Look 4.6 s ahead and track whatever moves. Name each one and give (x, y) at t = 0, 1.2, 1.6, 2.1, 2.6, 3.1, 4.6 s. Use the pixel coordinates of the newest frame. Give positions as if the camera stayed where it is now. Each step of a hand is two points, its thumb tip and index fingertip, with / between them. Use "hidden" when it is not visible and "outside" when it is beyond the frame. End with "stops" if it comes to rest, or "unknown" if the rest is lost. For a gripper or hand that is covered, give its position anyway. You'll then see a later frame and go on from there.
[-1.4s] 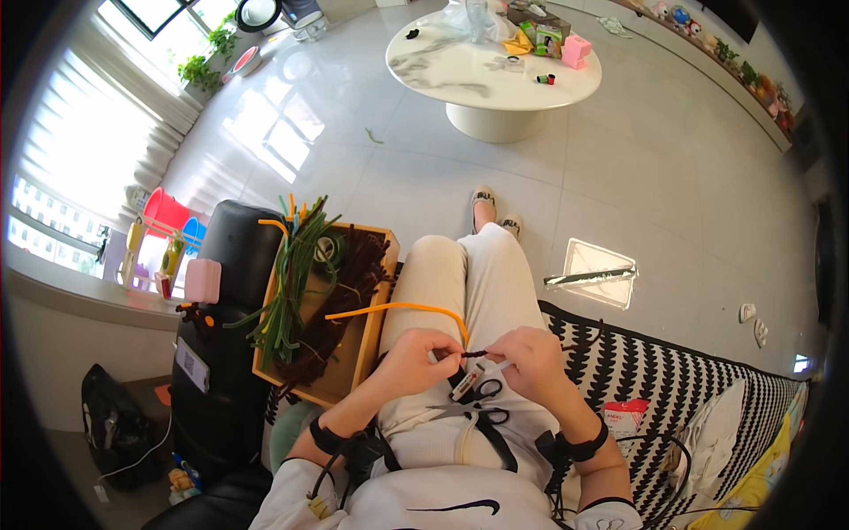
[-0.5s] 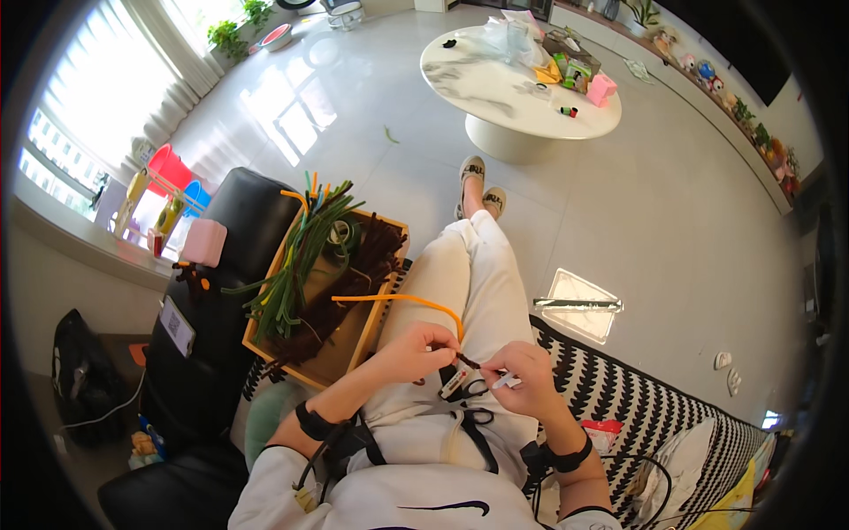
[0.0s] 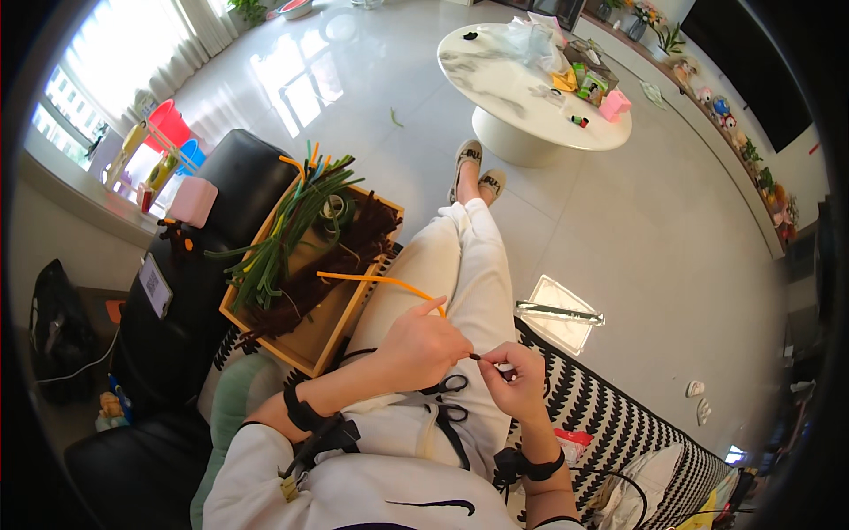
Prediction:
brown pipe cleaner: (478, 358) (474, 313) (472, 317) (469, 361) (501, 368) (548, 340) (521, 320)
small white tube: (505, 370) (587, 375) (529, 402) hidden hidden hidden hidden
white printed lighter: (432, 376) (432, 376) (432, 376) (432, 376) (432, 376) (435, 376) (462, 391)
left hand: (456, 354)/(466, 353) (406, 324)/(403, 327) (404, 326)/(404, 328) (451, 363)/(453, 359) (435, 353)/(438, 358) (436, 370)/(434, 363) (451, 393)/(455, 379)
right hand: (481, 362)/(486, 360) (578, 384)/(578, 382) (523, 415)/(528, 413) (483, 363)/(487, 349) (526, 347)/(529, 334) (510, 363)/(499, 353) (466, 384)/(468, 378)

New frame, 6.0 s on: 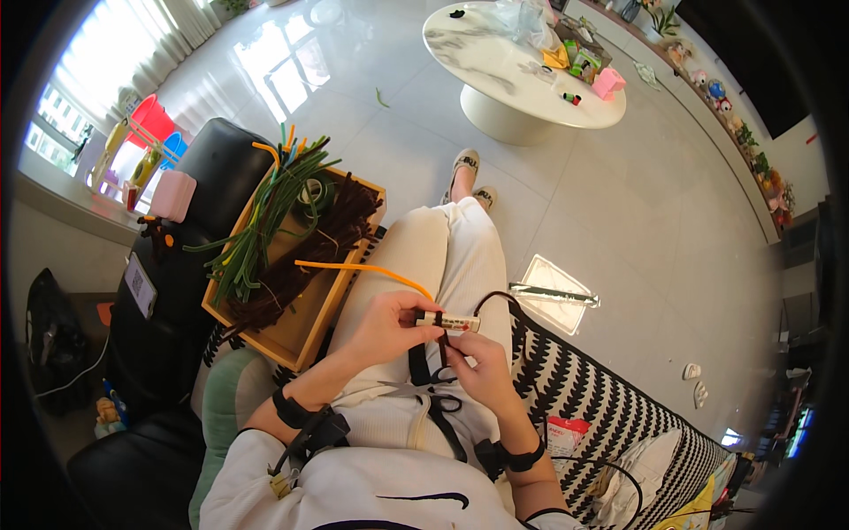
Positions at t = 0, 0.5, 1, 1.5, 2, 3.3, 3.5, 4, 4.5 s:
brown pipe cleaner: (464, 331) (471, 336) (456, 343) (452, 347) (455, 359) (450, 352) (451, 353) (440, 319) (448, 351)
white printed lighter: (448, 322) (447, 333) (440, 336) (438, 345) (460, 366) (454, 355) (459, 355) (446, 315) (446, 351)
left hand: (437, 330)/(441, 310) (431, 342)/(438, 324) (436, 347)/(443, 328) (437, 356)/(449, 340) (443, 374)/(448, 354) (435, 359)/(447, 344) (438, 361)/(452, 345) (428, 324)/(437, 307) (432, 354)/(447, 342)
right hand: (450, 347)/(450, 343) (452, 361)/(453, 354) (454, 352)/(456, 347) (465, 346)/(468, 342) (462, 340)/(466, 336) (468, 339)/(470, 337) (458, 350)/(460, 350) (452, 348)/(454, 341) (464, 346)/(469, 341)

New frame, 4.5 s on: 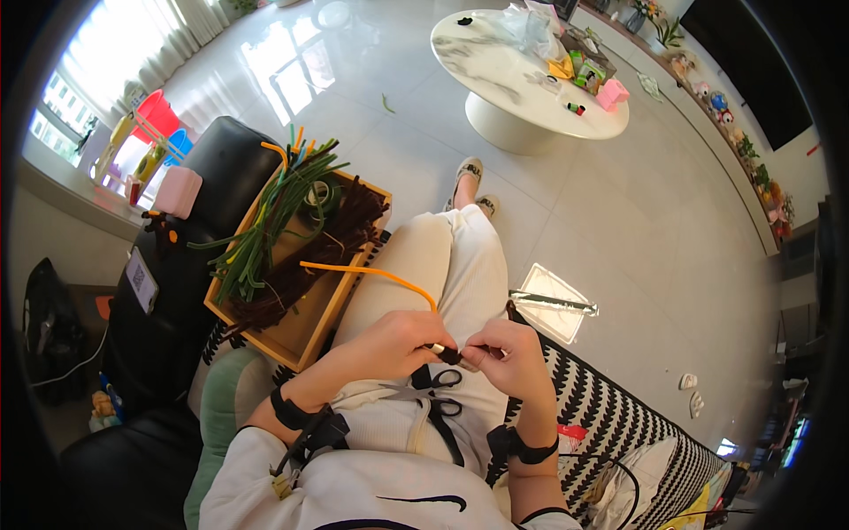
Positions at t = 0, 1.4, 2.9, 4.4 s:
brown pipe cleaner: (451, 355) (446, 322) (444, 319) (448, 331)
white printed lighter: (450, 355) (456, 322) (453, 319) (453, 334)
left hand: (435, 358)/(450, 346) (436, 331)/(450, 310) (428, 327)/(447, 309) (425, 327)/(449, 319)
right hand: (467, 350)/(472, 346) (457, 348)/(451, 346) (459, 347)/(457, 344) (465, 347)/(467, 344)

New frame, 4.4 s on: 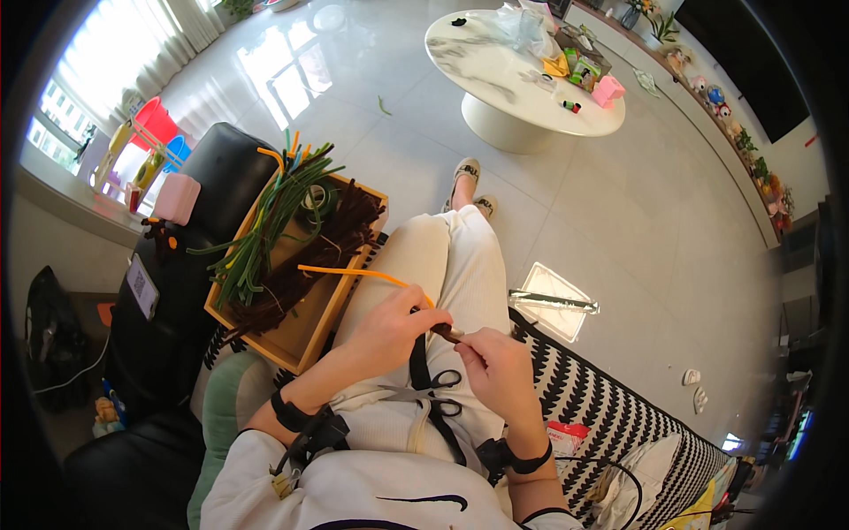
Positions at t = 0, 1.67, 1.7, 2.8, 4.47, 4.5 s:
left hand: (422, 328)/(446, 319) (419, 328)/(452, 326) (418, 330)/(453, 328) (431, 343)/(463, 317) (429, 332)/(453, 318) (429, 334)/(453, 321)

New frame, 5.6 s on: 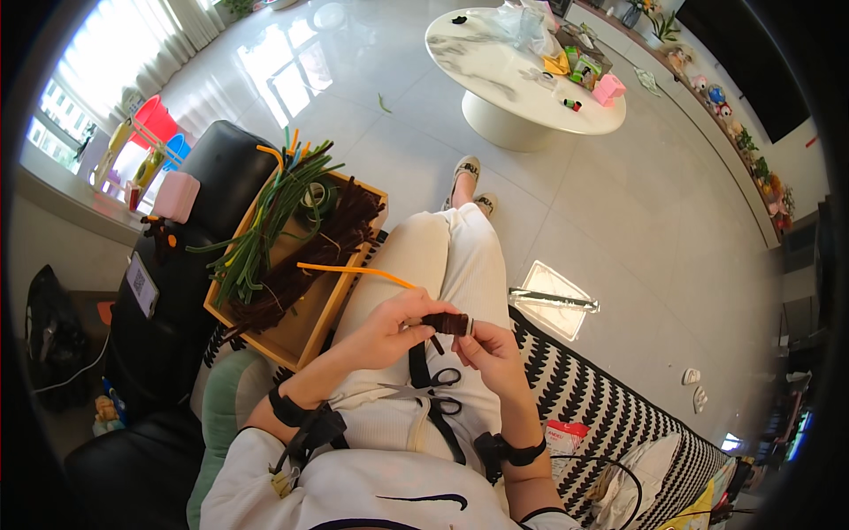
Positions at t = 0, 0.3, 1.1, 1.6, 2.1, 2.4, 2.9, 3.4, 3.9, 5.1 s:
brown pipe cleaner: (448, 323) (447, 316) (450, 345) (449, 320) (450, 312) (453, 318) (452, 320) (454, 324) stops
white printed lighter: (451, 325) (451, 316) (446, 344) (446, 320) (445, 314) (445, 322) (447, 323) stops
left hand: (424, 334)/(451, 313) (424, 324)/(448, 303) (423, 348)/(454, 334) (422, 331)/(449, 310) (432, 327)/(454, 294) (442, 339)/(463, 300) (438, 335)/(466, 299) (441, 336)/(465, 306) (447, 341)/(466, 309) (449, 349)/(460, 314)
right hand: (460, 336)/(455, 347) (466, 336)/(463, 338) (473, 335)/(474, 337) (463, 340)/(463, 342) (470, 321)/(465, 324) (473, 315)/(463, 314) (472, 319)/(465, 305) (475, 317)/(472, 302) (474, 323)/(470, 314) (470, 321)/(466, 324)

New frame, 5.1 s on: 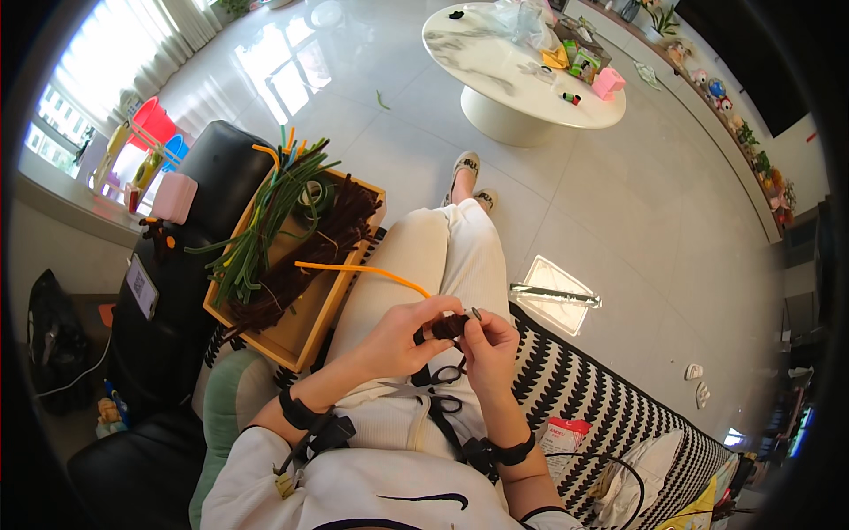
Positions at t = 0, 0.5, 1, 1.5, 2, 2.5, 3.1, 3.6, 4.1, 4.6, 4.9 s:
white printed lighter: (448, 326) (448, 318) (448, 314) (452, 342) (441, 319) (453, 314) (445, 315) (444, 318) (447, 329) (436, 347) (440, 344)
left hand: (448, 347)/(458, 311) (440, 332)/(447, 309) (431, 328)/(451, 303) (425, 342)/(455, 330) (429, 335)/(451, 305) (437, 328)/(459, 299) (441, 327)/(454, 295) (439, 331)/(450, 294) (426, 336)/(462, 308) (423, 334)/(454, 319) (429, 345)/(444, 329)
right hand: (469, 319)/(465, 322) (457, 319)/(454, 321) (469, 331)/(469, 326) (480, 339)/(483, 339) (467, 330)/(465, 331) (465, 327)/(462, 326) (456, 325)/(458, 324) (454, 334)/(457, 328) (462, 334)/(464, 332) (453, 343)/(452, 344) (453, 343)/(451, 343)

